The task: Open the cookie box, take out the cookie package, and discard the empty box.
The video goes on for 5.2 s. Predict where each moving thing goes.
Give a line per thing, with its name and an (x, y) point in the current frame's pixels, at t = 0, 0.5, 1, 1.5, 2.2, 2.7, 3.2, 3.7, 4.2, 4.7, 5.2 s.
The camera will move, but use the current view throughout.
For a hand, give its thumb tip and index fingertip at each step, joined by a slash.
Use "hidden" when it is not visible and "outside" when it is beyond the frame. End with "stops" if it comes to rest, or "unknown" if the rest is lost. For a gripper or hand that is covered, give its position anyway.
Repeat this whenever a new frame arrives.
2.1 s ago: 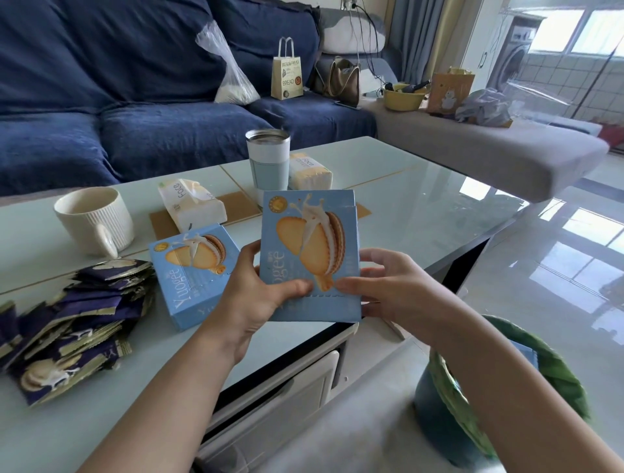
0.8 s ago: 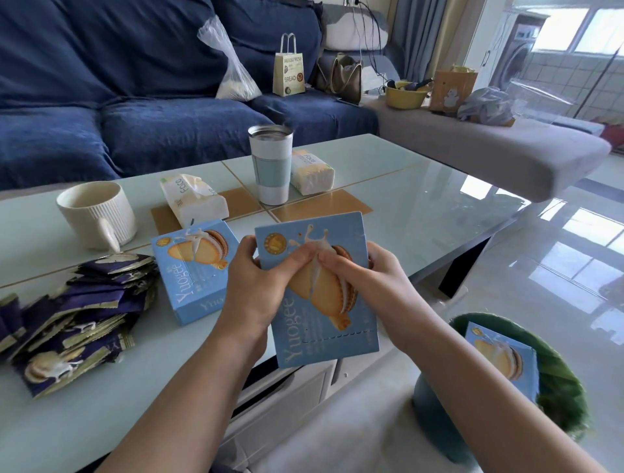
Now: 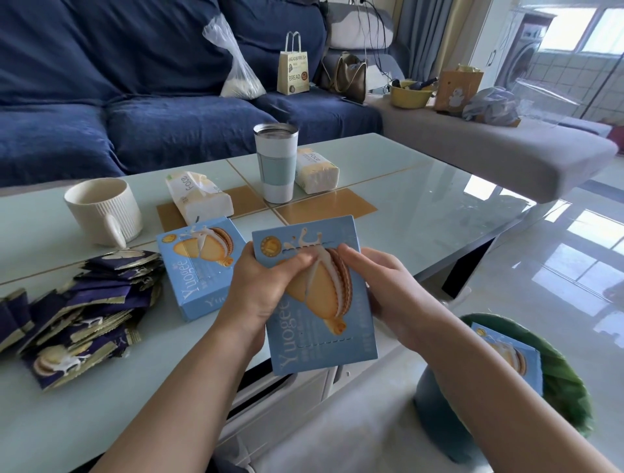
light blue cookie box: (315, 295) (316, 298) (322, 266) (318, 271) (316, 271) (318, 270) (322, 263) (325, 270) (318, 271) (333, 263) (330, 250)
bunch of navy and gold cookie packets: hidden hidden hidden hidden hidden hidden hidden hidden (318, 260) (339, 254) (339, 235)
left hand: (317, 253)/(300, 242) (324, 258)/(299, 244) (325, 266)/(305, 251) (345, 265)/(290, 232) (340, 265)/(314, 262) (333, 255)/(323, 262) (333, 250)/(333, 229) (318, 235)/(317, 231) (271, 219)/(278, 229) (300, 243)/(259, 195) (287, 225)/(302, 237)
right hand: (334, 245)/(325, 270) (335, 251)/(329, 274) (364, 232)/(343, 248) (356, 241)/(337, 258) (342, 244)/(321, 257) (348, 244)/(327, 254) (341, 244)/(322, 250) (341, 247)/(325, 245) (343, 240)/(332, 253) (356, 249)/(364, 237) (368, 236)/(358, 234)

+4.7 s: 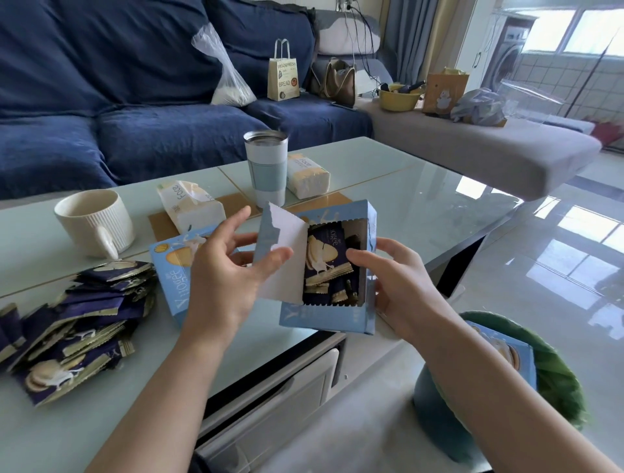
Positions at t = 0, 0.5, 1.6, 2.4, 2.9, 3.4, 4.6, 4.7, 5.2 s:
light blue cookie box: (325, 267) (321, 254) (97, 249) outside outside outside (9, 293) (9, 294) outside
bunch of navy and gold cookie packets: (330, 258) (330, 237) outside outside outside outside outside outside outside
left hand: (291, 249)/(249, 203) (278, 231)/(292, 243) (38, 253)/(52, 232) outside outside outside outside outside outside
right hand: (347, 253)/(355, 240) (358, 240)/(348, 238) (105, 234)/(164, 246) outside/(57, 237) (54, 272)/(74, 263) (56, 264)/(64, 251) (26, 280)/(54, 265) (22, 284)/(54, 264) outside/(32, 251)

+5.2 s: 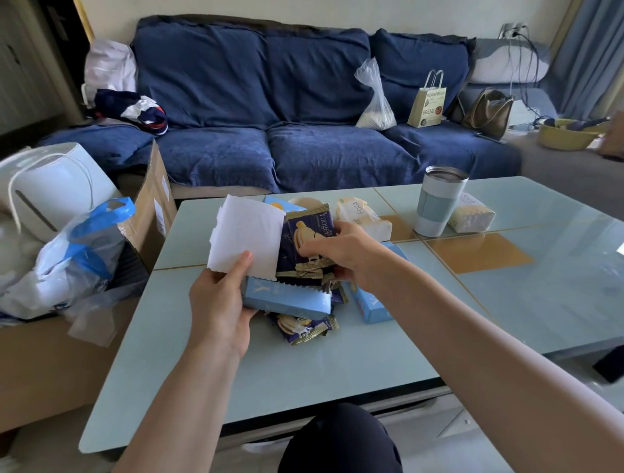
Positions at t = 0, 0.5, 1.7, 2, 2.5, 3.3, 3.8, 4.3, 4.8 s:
light blue cookie box: (280, 263) (260, 263) (229, 270) (245, 270) (263, 268) (237, 268) (254, 268) (282, 274) (277, 274)
bunch of navy and gold cookie packets: (307, 241) (302, 229) (322, 243) (310, 269) (309, 287) (309, 287) (309, 287) hidden hidden
bunch of navy and gold cookie packets: hidden (272, 258) (264, 248) (280, 252) (293, 247) (329, 228) (324, 277) stops
single navy and gold cookie packet: hidden hidden hidden hidden hidden (252, 264) (269, 263) (292, 276) (298, 282)
left hand: (250, 253)/(243, 250) (234, 251)/(227, 249) (193, 270)/(185, 264) (207, 270)/(204, 267) (227, 268)/(220, 264) (199, 269)/(190, 264) (215, 266)/(209, 261) (248, 270)/(242, 260) (247, 270)/(243, 263)
right hand: (296, 254)/(304, 240) (300, 243)/(311, 224) (336, 239)/(345, 228) (312, 266)/(328, 256) (290, 252)/(308, 248) (344, 231)/(345, 231) (333, 248)/(328, 248) (287, 279)/(295, 264) (293, 291)/(306, 269)

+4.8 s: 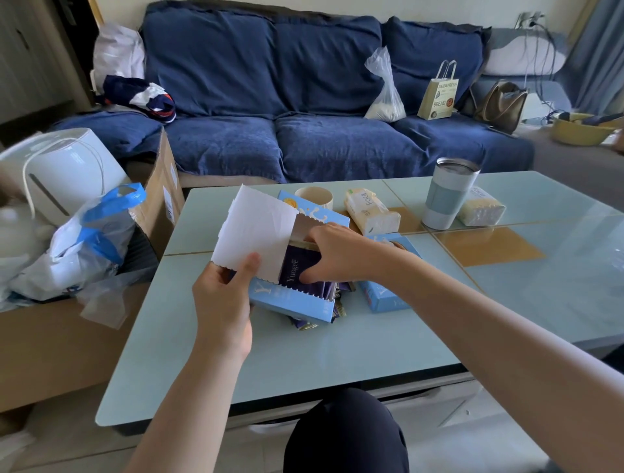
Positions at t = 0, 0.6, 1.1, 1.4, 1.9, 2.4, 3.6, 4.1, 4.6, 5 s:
light blue cookie box: (288, 259) (273, 253) (268, 247) (280, 248) (363, 251) (476, 278) outside outside outside outside
single navy and gold cookie packet: (306, 270) (330, 214) (326, 272) (239, 336) stops
left hand: (258, 255)/(254, 247) (234, 251)/(229, 244) (224, 249)/(221, 239) (240, 249)/(239, 241) (327, 240)/(335, 246) (447, 272)/(444, 268) outside outside outside outside
right hand: (303, 277)/(315, 256) (337, 213)/(342, 203) (339, 253)/(341, 249) (337, 229)/(332, 248) (392, 248)/(381, 241) (500, 278)/(488, 269) outside outside outside outside

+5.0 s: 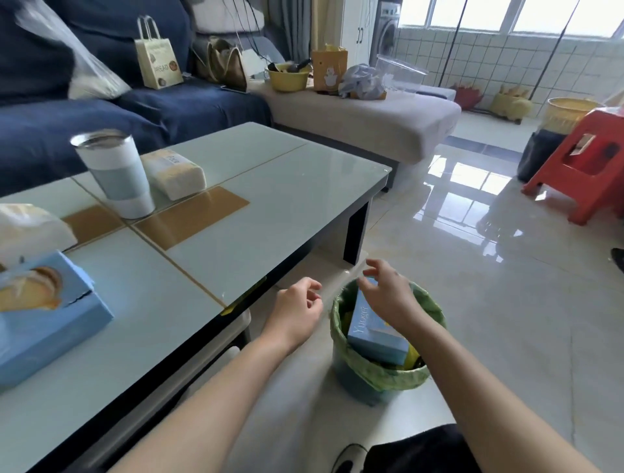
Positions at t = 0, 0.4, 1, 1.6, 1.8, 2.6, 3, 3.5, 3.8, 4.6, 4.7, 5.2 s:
light blue cookie box: (39, 312) (39, 312) (39, 312) (36, 308) (54, 291) (130, 286) (131, 304) (148, 311) (146, 309) (149, 310) (154, 306) (164, 298)
left hand: (318, 296)/(320, 286) (209, 297)/(216, 288) outside (10, 337)/outside (30, 320)/outside (91, 249)/(91, 276) (108, 260)/(117, 276) (132, 270)/(130, 281) (133, 269)/(128, 281) (138, 276)/(126, 279) (153, 279)/(130, 279) (167, 305)/(133, 278)
right hand: (361, 274)/(367, 256) (263, 275)/(263, 257) (93, 290)/(107, 275) (75, 279)/(98, 291) (98, 263)/(112, 280) (177, 273)/(183, 260) (178, 282)/(173, 280) (151, 262)/(194, 276) (147, 261)/(192, 272) (178, 252)/(201, 276) (181, 248)/(205, 274) (210, 239)/(213, 268)

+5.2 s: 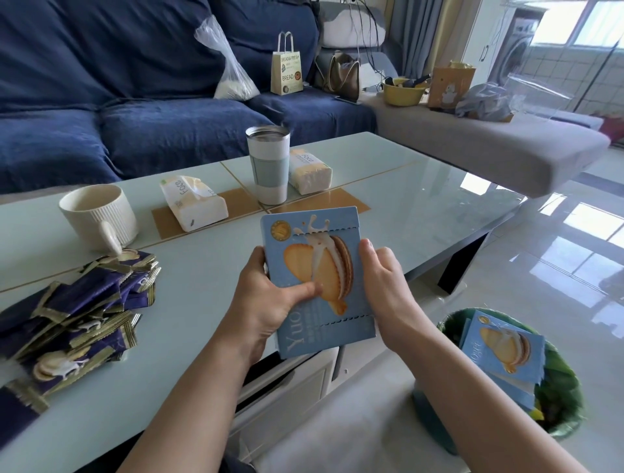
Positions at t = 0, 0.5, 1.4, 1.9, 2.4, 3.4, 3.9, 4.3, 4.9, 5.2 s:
light blue cookie box: (317, 281) (310, 278) (311, 279) (304, 275) (302, 274) (305, 276) (323, 264) (318, 265) (317, 266) (314, 260)
left hand: (323, 288)/(294, 257) (314, 275)/(295, 258) (322, 296)/(291, 264) (315, 290)/(280, 258) (322, 283)/(268, 244) (327, 286)/(268, 235) (329, 290)/(273, 237) (324, 282)/(273, 232) (330, 281)/(281, 235) (303, 265)/(292, 235)
right hand: (366, 236)/(362, 264) (315, 289)/(340, 263) (328, 301)/(344, 268) (336, 288)/(340, 258) (335, 288)/(340, 263) (350, 262)/(351, 261) (369, 251)/(366, 249) (363, 232)/(365, 235) (330, 196)/(325, 209) (355, 227)/(344, 230)

